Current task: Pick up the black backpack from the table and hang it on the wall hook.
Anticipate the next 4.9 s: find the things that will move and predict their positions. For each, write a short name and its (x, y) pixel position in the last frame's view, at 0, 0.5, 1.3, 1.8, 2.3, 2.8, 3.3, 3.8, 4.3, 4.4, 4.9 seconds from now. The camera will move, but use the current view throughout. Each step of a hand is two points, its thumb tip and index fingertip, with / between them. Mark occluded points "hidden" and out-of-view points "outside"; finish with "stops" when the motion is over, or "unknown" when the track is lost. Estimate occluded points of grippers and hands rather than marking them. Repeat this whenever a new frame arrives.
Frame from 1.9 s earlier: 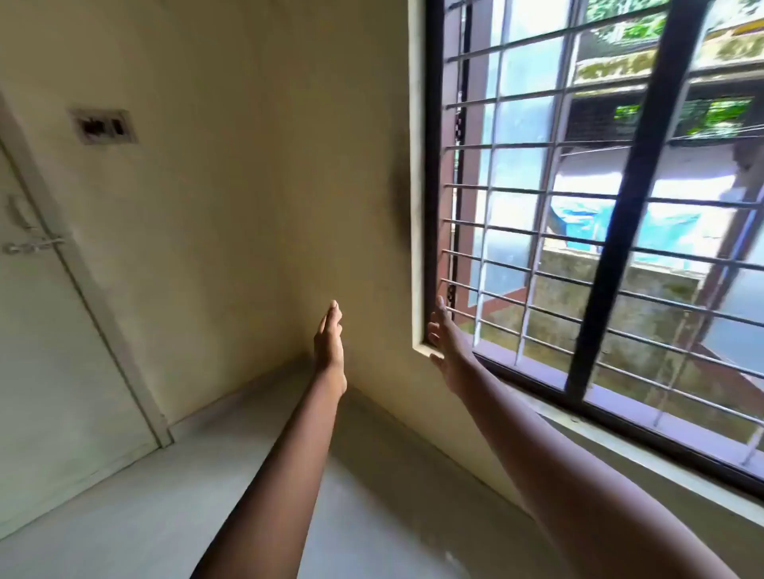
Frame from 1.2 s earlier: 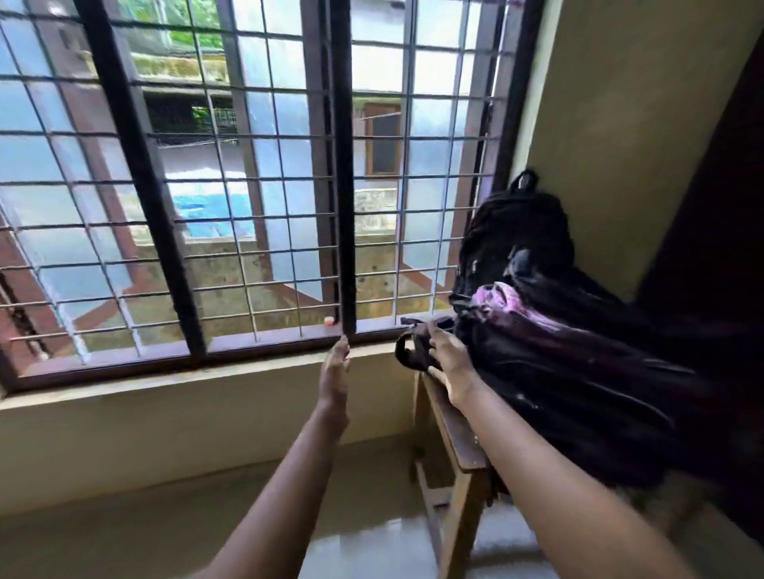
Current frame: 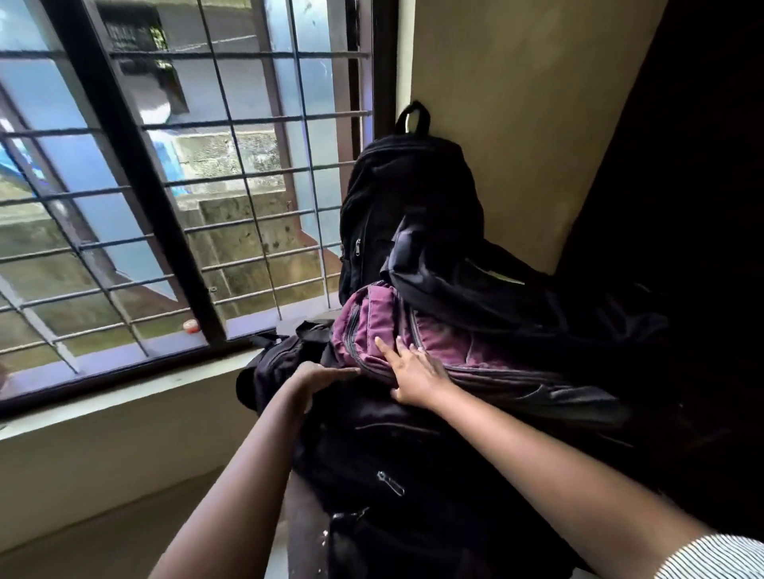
black backpack with white lettering: (412, 489) (499, 499) outside outside hidden hidden hidden hidden hidden hidden hidden
pink Nike backpack: (460, 356) (505, 362) (561, 514) outside hidden hidden hidden hidden hidden hidden hidden
left hand: (363, 366)/(336, 378) (372, 411)/(363, 407) outside/(405, 574) outside outside unknown
right hand: (398, 388)/(379, 335) (433, 371)/(394, 336) (477, 524)/(413, 494) outside outside unknown

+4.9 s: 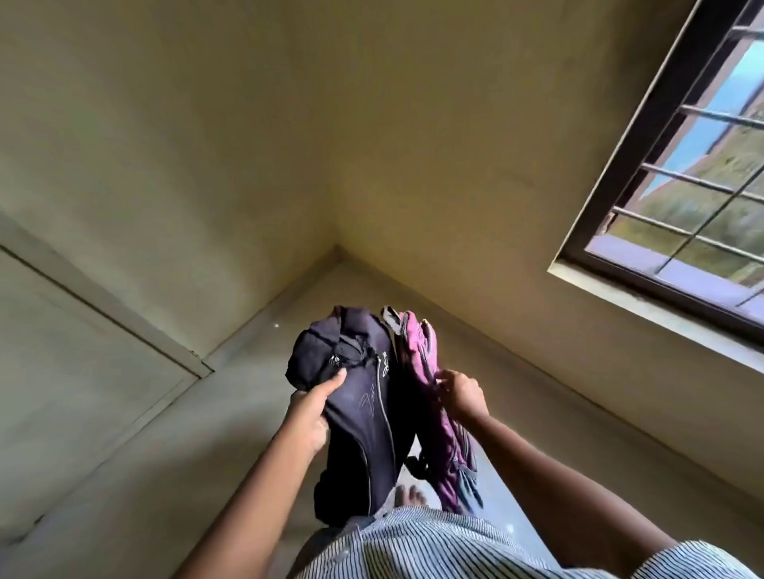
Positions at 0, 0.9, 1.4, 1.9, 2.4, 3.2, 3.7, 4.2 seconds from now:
black backpack with white lettering: (356, 412) (293, 362) (336, 366) (329, 322) (80, 260) outside outside outside
pink Nike backpack: (439, 424) (351, 370) stops
left hand: (348, 372)/(345, 368) (271, 331)/(274, 302) (300, 324)/(294, 290) (233, 241)/(236, 247) (70, 150)/(73, 163) outside outside outside
right hand: (439, 391)/(432, 384) (305, 307)/(295, 278) (311, 304)/(311, 304) (260, 248)/(269, 246) (123, 154)/(117, 156) outside outside outside

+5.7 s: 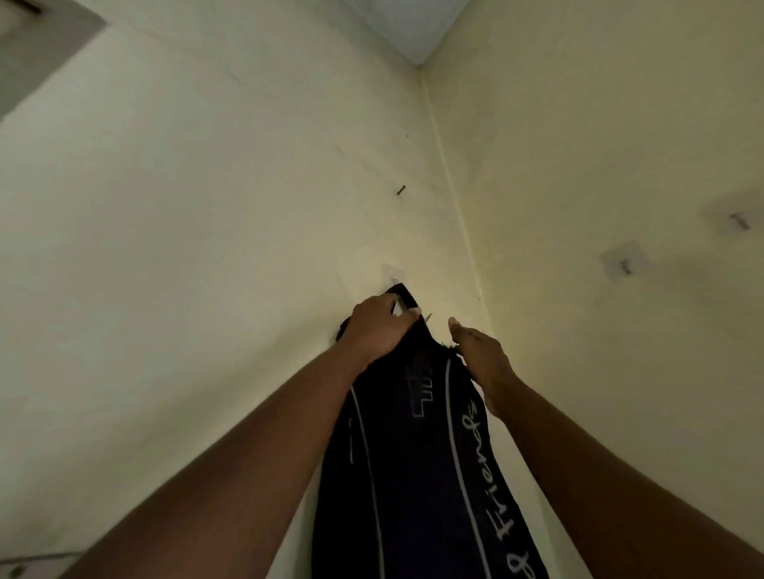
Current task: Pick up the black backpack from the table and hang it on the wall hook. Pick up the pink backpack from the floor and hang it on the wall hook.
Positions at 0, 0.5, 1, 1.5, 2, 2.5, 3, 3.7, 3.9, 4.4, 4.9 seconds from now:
black backpack with white lettering: (418, 460) outside outside outside hidden hidden hidden hidden hidden hidden hidden
left hand: (419, 304)/(411, 307) (392, 487)/(416, 483) unknown
right hand: (454, 315)/(448, 329) (596, 475)/(587, 496) unknown

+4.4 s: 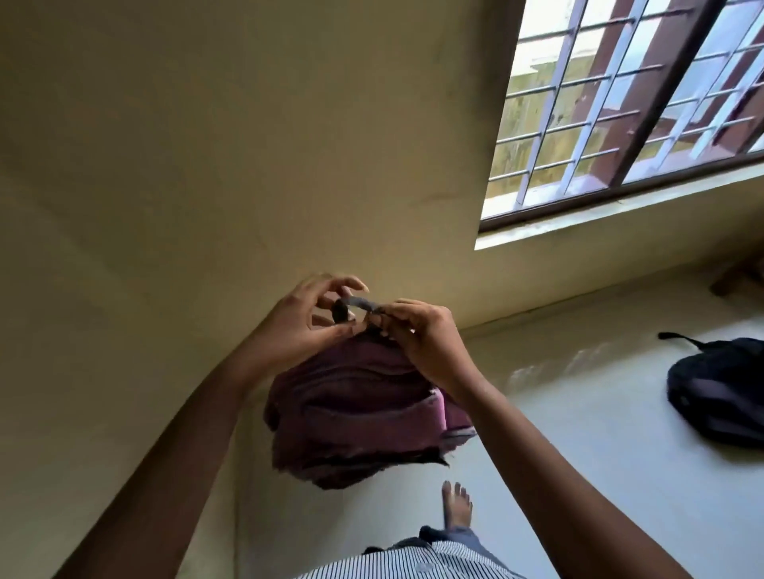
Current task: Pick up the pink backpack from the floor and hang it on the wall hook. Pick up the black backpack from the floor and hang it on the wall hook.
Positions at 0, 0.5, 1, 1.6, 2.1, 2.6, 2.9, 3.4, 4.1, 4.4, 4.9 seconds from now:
pink Nike backpack: (364, 412) (431, 249) (343, 32) outside outside outside outside outside outside outside hidden
left hand: (360, 322)/(364, 298) (359, 145)/(371, 140) outside outside unknown
right hand: (379, 313)/(370, 311) (394, 147)/(384, 156) outside outside unknown

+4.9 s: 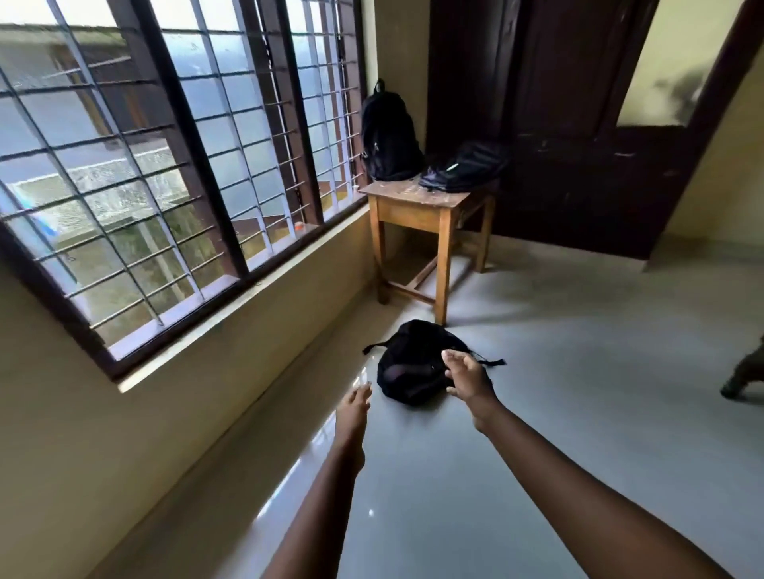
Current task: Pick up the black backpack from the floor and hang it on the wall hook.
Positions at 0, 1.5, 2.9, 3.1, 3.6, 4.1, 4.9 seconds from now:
black backpack with purple patch: (424, 362) (418, 350) (545, 246) (562, 220) (545, 197) (529, 202) (570, 231)
black backpack with green stripe: (463, 168) (463, 168) (463, 168) (463, 168) (463, 168) (470, 167) (535, 172)
left hand: (371, 385)/(380, 387) (392, 371)/(395, 372) (530, 209)/(535, 211) (543, 190)/(548, 192) (531, 168)/(536, 167) (510, 169)/(519, 166) (567, 193)/(574, 187)
right hand: (443, 353)/(437, 355) (395, 366)/(403, 365) (576, 218)/(575, 225) (579, 206)/(575, 209) (548, 161)/(544, 165) (489, 180)/(473, 173) (558, 182)/(563, 184)

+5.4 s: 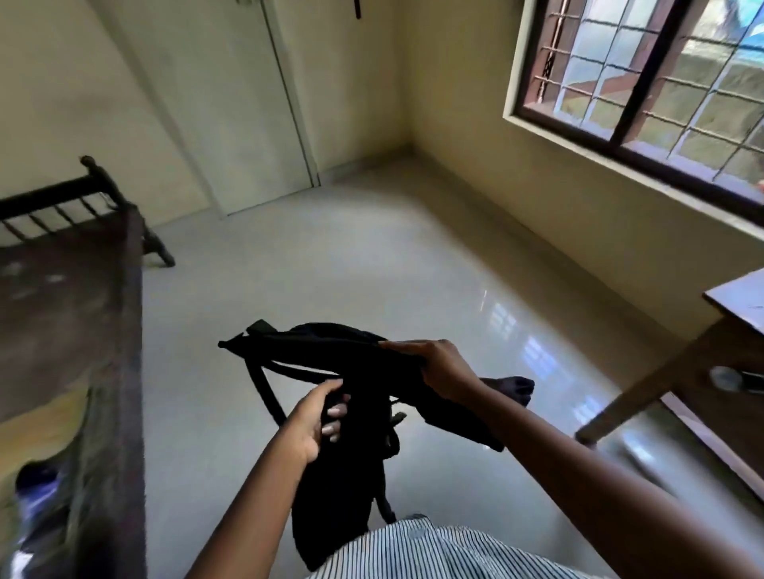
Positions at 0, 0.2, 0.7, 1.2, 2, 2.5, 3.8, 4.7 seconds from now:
black backpack with purple patch: (340, 478) (286, 447) (306, 279) (321, 169) (366, 98) (375, 86) (388, 95) (411, 9)
black backpack with green stripe: (388, 370) (341, 346) (354, 217) (352, 114) (392, 55) (395, 9) (395, 9) hidden
left hand: (343, 380)/(347, 400) (295, 356)/(298, 374) (305, 220)/(306, 230) (327, 145)/(328, 149) (375, 83)/(373, 84) (373, 72)/(374, 67) (380, 59)/(385, 67) outside
right hand: (416, 364)/(381, 344) (377, 342)/(339, 329) (359, 240)/(335, 229) (371, 161)/(354, 148) (408, 106)/(402, 101) (393, 85)/(391, 84) (396, 84)/(398, 84) outside

